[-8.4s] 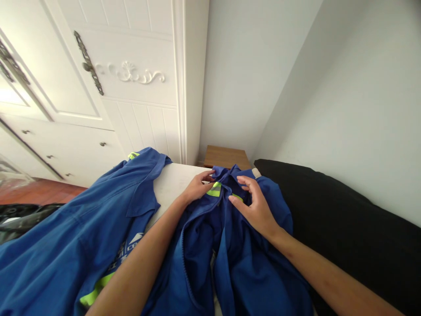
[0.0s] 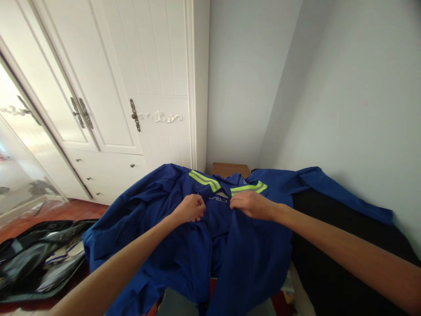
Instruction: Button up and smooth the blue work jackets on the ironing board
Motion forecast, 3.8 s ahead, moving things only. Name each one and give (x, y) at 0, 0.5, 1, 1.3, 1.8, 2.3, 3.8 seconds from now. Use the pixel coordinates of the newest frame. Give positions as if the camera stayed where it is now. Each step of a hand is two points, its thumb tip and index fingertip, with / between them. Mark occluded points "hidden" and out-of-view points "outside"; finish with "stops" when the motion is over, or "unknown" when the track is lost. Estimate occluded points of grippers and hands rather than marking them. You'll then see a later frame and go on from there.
blue work jacket with reflective stripes: (217, 233) (220, 231) (226, 237) (221, 237) (221, 233) (222, 231) (213, 235)
left hand: (201, 205)/(203, 209) (203, 196)/(203, 195) (224, 199)/(224, 199) (222, 200)/(222, 188) (223, 207)/(219, 189) (223, 210)/(223, 198) (186, 304)/(178, 295)
right hand: (237, 206)/(231, 213) (236, 215)/(237, 216) (245, 200)/(244, 193) (236, 200)/(237, 195) (221, 186)/(219, 183) (229, 171)/(228, 170) (224, 237)/(215, 229)

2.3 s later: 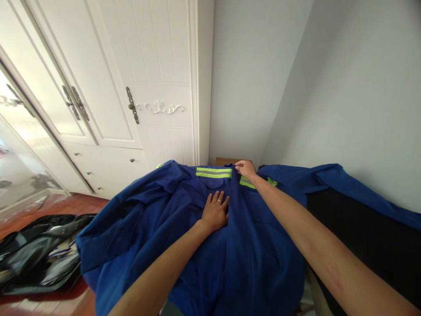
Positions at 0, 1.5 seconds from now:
blue work jacket with reflective stripes: (227, 233) (219, 241)
left hand: (229, 211)/(228, 197) outside/(180, 307)
right hand: (235, 168)/(234, 167) (233, 245)/(222, 235)

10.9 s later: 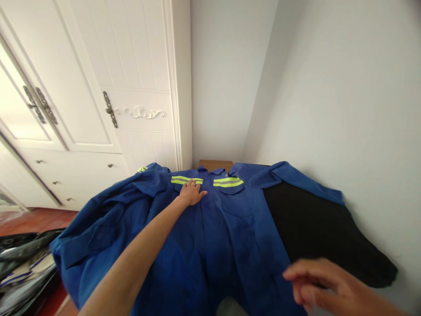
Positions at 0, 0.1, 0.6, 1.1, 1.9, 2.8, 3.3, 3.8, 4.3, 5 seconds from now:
blue work jacket with reflective stripes: (207, 233) (208, 234) (206, 229) (208, 227) (208, 229) (212, 223) (213, 223) (211, 223) (210, 219) (212, 216)
left hand: (207, 191)/(200, 186) (204, 191)/(197, 187) (199, 194)/(194, 188) (201, 194)/(193, 186) (215, 204)/(211, 191) (219, 181)/(212, 182) (217, 178)/(210, 173) stops
right hand: (300, 287)/(283, 277) (261, 223)/(254, 224) (205, 179)/(205, 177) (206, 174)/(205, 176) (250, 179)/(245, 168) (268, 155)/(264, 155) (237, 170)/(237, 169) (241, 161)/(244, 164) (292, 168)/(295, 163) (341, 155)/(340, 155)

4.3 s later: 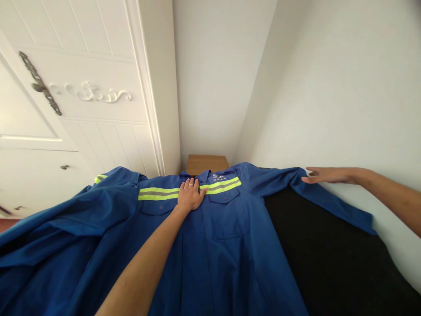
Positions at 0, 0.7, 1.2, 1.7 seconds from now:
blue work jacket with reflective stripes: (197, 246) (199, 246) (194, 259) (184, 300)
left hand: (206, 188)/(197, 180) (205, 186)/(198, 180) (234, 204)/(234, 198) unknown
right hand: (304, 176)/(306, 168) (383, 166)/(381, 166) (383, 117)/(386, 112) (241, 280)/(211, 270)

